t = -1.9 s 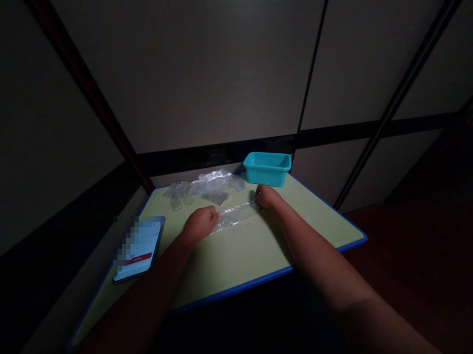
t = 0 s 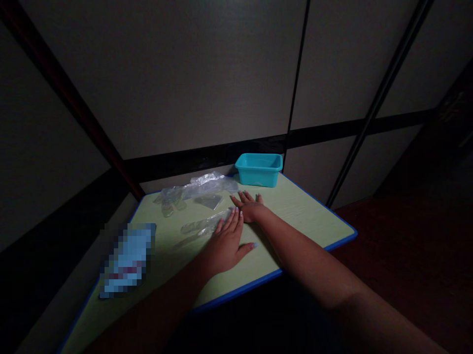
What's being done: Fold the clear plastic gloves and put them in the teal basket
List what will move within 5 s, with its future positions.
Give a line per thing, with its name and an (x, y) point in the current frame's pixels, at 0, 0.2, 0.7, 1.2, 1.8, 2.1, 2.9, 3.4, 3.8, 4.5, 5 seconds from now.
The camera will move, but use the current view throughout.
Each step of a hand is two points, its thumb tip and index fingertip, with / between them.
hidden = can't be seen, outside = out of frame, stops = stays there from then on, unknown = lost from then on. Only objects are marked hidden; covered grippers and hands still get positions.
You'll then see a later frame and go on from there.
clear plastic glove: (216, 222) (213, 224) (209, 226) (224, 221) (227, 219) (224, 218) (231, 217) (229, 218) stops
left hand: (254, 244)/(247, 215) (248, 234)/(238, 211) (240, 231)/(229, 214) unknown

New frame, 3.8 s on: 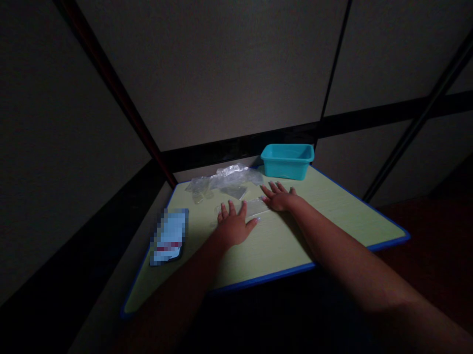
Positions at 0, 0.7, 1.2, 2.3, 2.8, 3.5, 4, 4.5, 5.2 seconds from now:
clear plastic glove: (253, 206) (251, 206) (250, 208) (276, 197) (248, 207) (255, 206) (256, 204) (245, 207) (250, 207)
left hand: (258, 219)/(244, 202) (246, 211)/(237, 199) (246, 213)/(234, 199) (241, 210)/(237, 200) (242, 211)/(236, 198) (242, 211)/(233, 198) (241, 212)/(232, 199) (242, 209)/(238, 196) (245, 212)/(238, 199)

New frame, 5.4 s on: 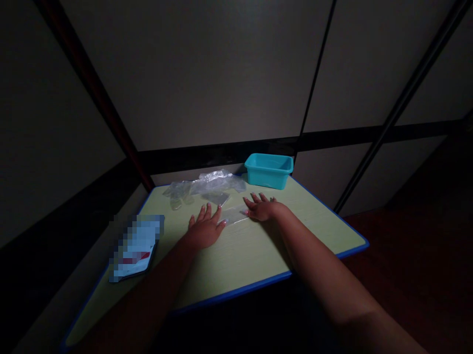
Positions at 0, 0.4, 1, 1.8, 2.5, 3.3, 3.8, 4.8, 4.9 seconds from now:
clear plastic glove: (233, 215) (235, 215) (222, 219) (228, 217) (240, 212) stops
left hand: (225, 221)/(220, 207) (223, 221)/(218, 207) (195, 194)/(197, 186) (221, 218)/(210, 204) (240, 232)/(242, 218) (228, 216)/(232, 207) (231, 221)/(236, 213) (233, 227)/(238, 222) (233, 227)/(238, 222)

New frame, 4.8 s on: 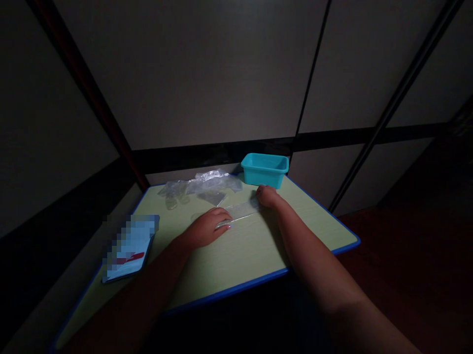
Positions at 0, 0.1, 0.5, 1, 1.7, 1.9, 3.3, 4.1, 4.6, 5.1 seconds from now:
left hand: (230, 226)/(234, 221) (230, 226)/(234, 221) (230, 226)/(234, 221) (229, 226)/(234, 221) (229, 227)/(234, 221) (229, 226)/(234, 221) (234, 233)/(239, 221) (237, 234)/(241, 222) (234, 223)/(239, 213) (220, 199)/(230, 208)

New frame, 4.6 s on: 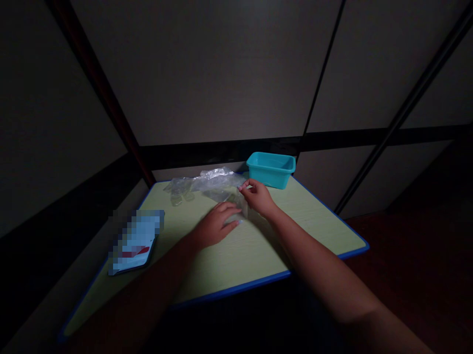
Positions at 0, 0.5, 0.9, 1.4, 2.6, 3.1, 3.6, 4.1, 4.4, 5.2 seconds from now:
clear plastic glove: (241, 206) (237, 211) (237, 211) (230, 214) (226, 216) (224, 216) stops
left hand: (238, 222)/(243, 212) (224, 197)/(234, 206) (216, 194)/(232, 205) (214, 194)/(228, 206) (223, 208)/(225, 209) (219, 206)/(221, 210) (214, 211)/(211, 213) (212, 208)/(209, 211) stops
right hand: (238, 187)/(243, 190) (235, 189)/(240, 193) (235, 186)/(234, 198) (234, 193)/(232, 201) (228, 202)/(235, 210) (230, 203)/(237, 210) (231, 203)/(234, 210) (230, 206)/(232, 210) stops

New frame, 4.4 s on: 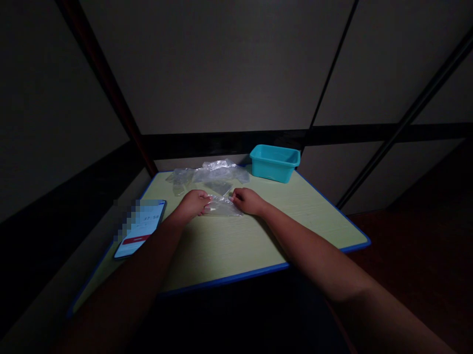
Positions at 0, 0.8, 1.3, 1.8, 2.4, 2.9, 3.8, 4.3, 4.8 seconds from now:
left hand: (213, 199)/(210, 203) (212, 199)/(209, 204) (213, 197)/(211, 202) (210, 192)/(207, 195) (208, 199)/(209, 197) (228, 205)/(230, 192) (230, 212)/(228, 197) (226, 207)/(225, 194) unknown
right hand: (232, 199)/(234, 202) (230, 198)/(237, 202) (232, 200)/(230, 197) (232, 200)/(230, 197) (233, 199)/(227, 196) (232, 200)/(229, 194) (233, 204)/(233, 189) stops

